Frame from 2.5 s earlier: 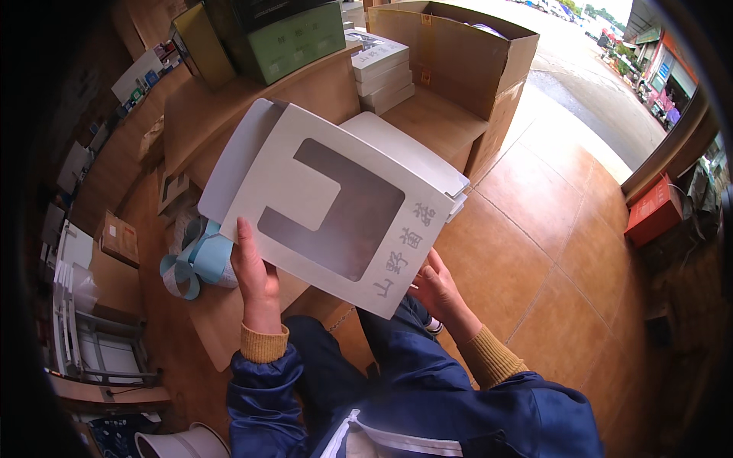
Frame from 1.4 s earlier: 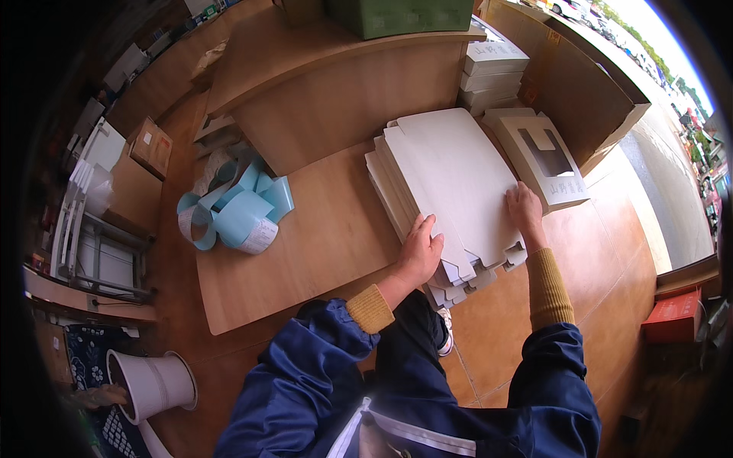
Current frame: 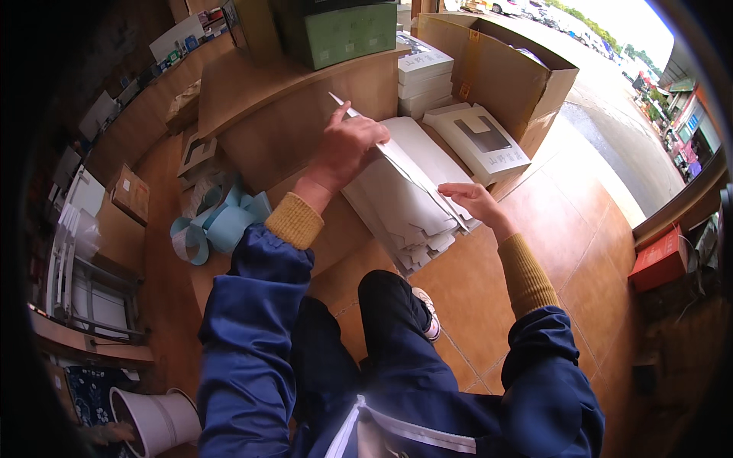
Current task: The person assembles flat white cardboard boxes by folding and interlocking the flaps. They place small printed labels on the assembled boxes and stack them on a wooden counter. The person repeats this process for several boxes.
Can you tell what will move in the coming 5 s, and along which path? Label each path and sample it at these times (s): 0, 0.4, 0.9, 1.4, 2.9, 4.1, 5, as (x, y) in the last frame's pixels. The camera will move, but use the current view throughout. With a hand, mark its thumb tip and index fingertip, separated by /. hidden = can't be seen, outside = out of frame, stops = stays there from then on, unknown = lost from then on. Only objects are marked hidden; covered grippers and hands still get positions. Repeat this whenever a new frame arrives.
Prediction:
white windowed cardboard box: (401, 166) (337, 230) (307, 301) (297, 332) (290, 350) (293, 330) (300, 285)
left hand: (378, 139)/(381, 133) (253, 172)/(247, 161) (225, 279)/(239, 256) (250, 389)/(258, 333) outside/(251, 385) (196, 313)/(209, 281) (239, 294)/(259, 278)
right hand: (458, 193)/(442, 185) (428, 210)/(413, 193) (355, 206)/(363, 195) (359, 198)/(365, 208) (346, 214)/(337, 179) (351, 337)/(347, 278) (370, 303)/(377, 278)

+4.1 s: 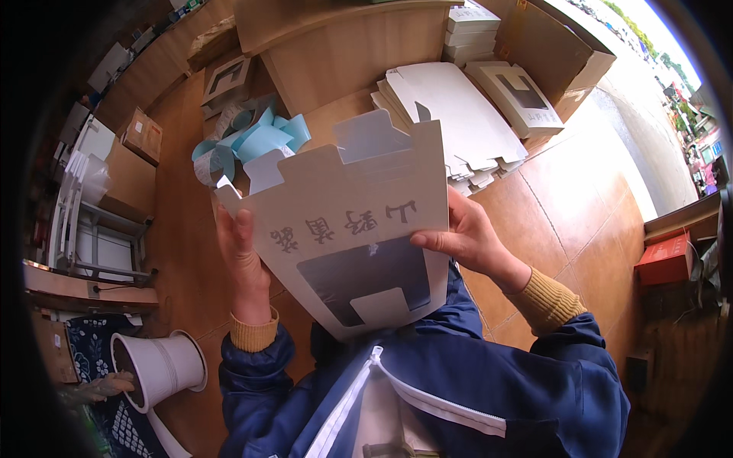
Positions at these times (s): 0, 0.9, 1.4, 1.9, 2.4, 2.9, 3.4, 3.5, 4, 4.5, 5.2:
white windowed cardboard box: (349, 235) (348, 197) (375, 165) (362, 182) (375, 225) (364, 238) (365, 239) (365, 239) (365, 238) (364, 239) (372, 256)
left hand: (233, 217)/(246, 189) (281, 201)/(299, 192) (295, 232)/(288, 176) (253, 162)/(263, 143) (270, 179)/(277, 175) (273, 193)/(274, 183) (255, 188)/(284, 173) (269, 195)/(287, 170) (274, 170)/(288, 139) (288, 161)/(303, 162) (320, 212)/(328, 193)
right hand: (414, 245)/(408, 188) (416, 224)/(420, 204) (469, 136)/(460, 88) (479, 149)/(447, 111) (473, 149)/(451, 127) (455, 165)/(438, 138) (441, 138)/(416, 133) (439, 149)/(416, 137) (415, 125)/(393, 103) (401, 136)/(403, 146) (408, 198)/(402, 193)

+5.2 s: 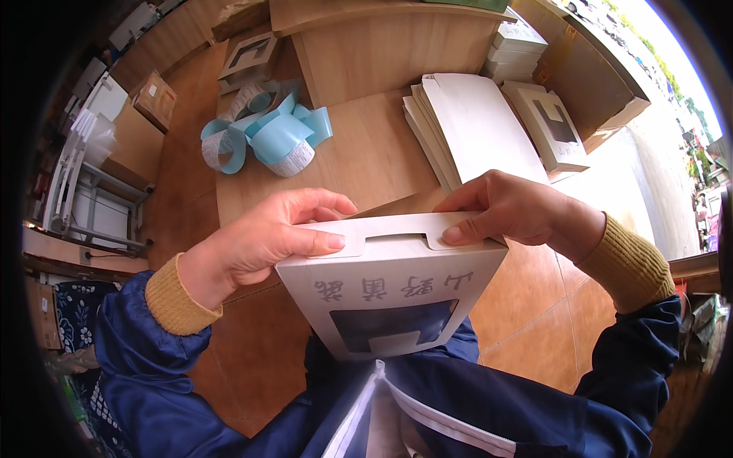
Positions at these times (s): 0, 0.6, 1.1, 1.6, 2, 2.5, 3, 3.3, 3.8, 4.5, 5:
white windowed cardboard box: (550, 126) (550, 126) (550, 126) (550, 126) (550, 126) (550, 126) (597, 132) (585, 139) (391, 154) (394, 184) (397, 199)
white windowed cardboard box: (389, 286) (387, 288) (395, 275) (531, 97) (425, 118) (334, 193) (349, 199) (367, 183) (432, 257) stops
left hand: (346, 243)/(354, 216) (343, 254)/(349, 230) (322, 270)/(326, 210) (294, 103)/(273, 64) (305, 181)/(339, 149) (276, 224)/(287, 214) (300, 219)/(310, 214) (320, 197)/(309, 189) (330, 185)/(344, 180) (297, 205)/(326, 201) (310, 225)/(338, 222)
right hand: (444, 241)/(434, 227) (448, 238)/(436, 227) (485, 278)/(455, 214) (622, 146)/(613, 129) (488, 199)/(534, 169) (552, 177)/(564, 150) (616, 184)/(624, 181) (621, 225)/(609, 210) (484, 201)/(459, 202) (491, 246)/(478, 186) (482, 240)/(483, 207)

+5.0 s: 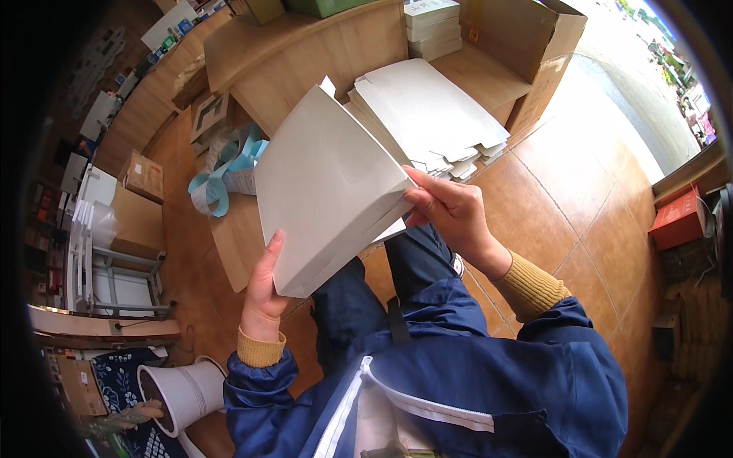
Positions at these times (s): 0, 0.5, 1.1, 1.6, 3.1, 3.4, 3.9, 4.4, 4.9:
white windowed cardboard box: (330, 189) (327, 196) (335, 190) (322, 181) (349, 194) stops
blue label backing strip: (227, 174) (227, 174) (227, 174) (227, 174) (227, 174) (231, 174) (200, 139) (222, 181) (236, 196)
small white printed label: hidden hidden hidden hidden hidden hidden (197, 124) (199, 150) (227, 191)
left hand: (273, 233)/(299, 225) (283, 232)/(307, 231) (275, 226)/(303, 221) (286, 238)/(302, 228) (252, 166)/(242, 154) (257, 151)/(255, 141) (202, 90)/(203, 92) (210, 172)/(214, 161) (236, 198)/(240, 185)
right hand: (408, 195)/(401, 167) (413, 202)/(403, 170) (424, 195)/(405, 172) (417, 210)/(410, 181) (349, 167)/(339, 159) (298, 168)/(283, 158) (217, 115)/(224, 115) (228, 128)/(240, 124) (242, 178)/(238, 168)

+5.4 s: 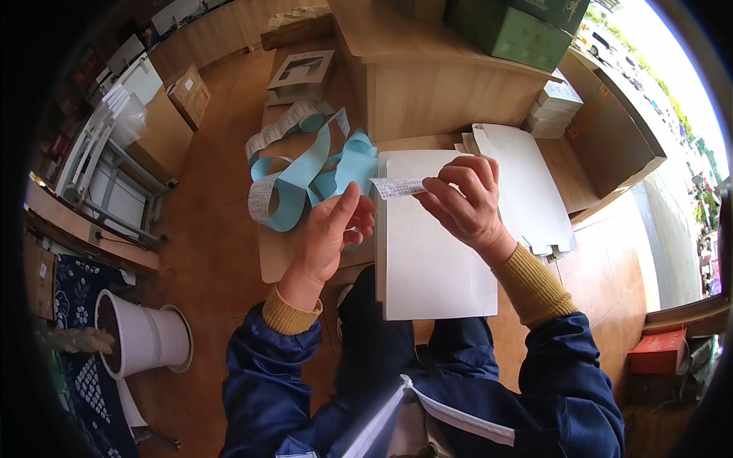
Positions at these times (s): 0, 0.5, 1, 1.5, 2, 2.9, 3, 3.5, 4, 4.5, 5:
white windowed cardboard box: (438, 238) (438, 238) (438, 238) (438, 238) (438, 238) (432, 239) (434, 238) (476, 223) (593, 183) (574, 177) (576, 183)
small white printed label: (399, 187) (434, 235) (440, 219) (436, 219) (435, 221) (434, 223) (434, 223) (441, 209) hidden hidden hidden
left hand: (360, 196)/(368, 209) (409, 234)/(404, 248) (424, 219)/(406, 193) (420, 217)/(405, 184) (420, 218)/(406, 185) (392, 214)/(371, 192) (393, 214)/(373, 194) (403, 222)/(382, 190) (374, 221)/(355, 198) (331, 245)/(315, 229) (321, 231)/(310, 214)
right hand: (421, 194)/(429, 186) (464, 236)/(453, 236) (455, 218)/(457, 226) (450, 221)/(455, 224) (451, 222)/(455, 225) (475, 187)/(469, 179) (459, 210)/(443, 201) (502, 291)/(505, 251) (595, 225)/(598, 208) (574, 203)/(573, 191) (406, 241)/(401, 233)

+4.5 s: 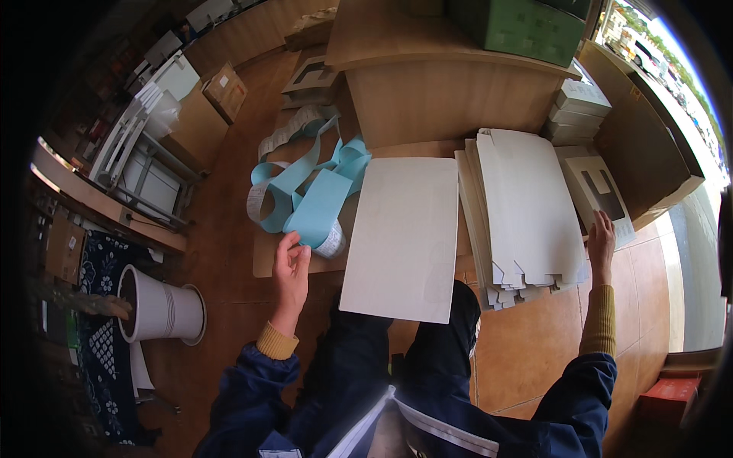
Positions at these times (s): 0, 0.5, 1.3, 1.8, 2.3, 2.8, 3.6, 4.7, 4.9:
blue label backing strip: (312, 195) (312, 195) (302, 165) (290, 200) (291, 221) (296, 219) stops
small white printed label: hidden hidden hidden (302, 143) (303, 203) (355, 163) (385, 250) (407, 229) (408, 227)
left hand: (307, 250)/(296, 233) (305, 235)/(296, 218) (287, 136)/(294, 136) (292, 184)/(303, 166) (304, 214)/(311, 205) (293, 198)/(288, 189) (365, 250)/(364, 252) (391, 229)/(381, 205) (392, 227)/(381, 204)
right hand: (594, 224)/(594, 211) (375, 254)/(373, 245) (300, 190)/(311, 180) (325, 133)/(323, 137) (323, 212)/(317, 194) (384, 173)/(389, 165) (405, 280)/(407, 257) (423, 235)/(431, 237) (424, 233)/(433, 235)

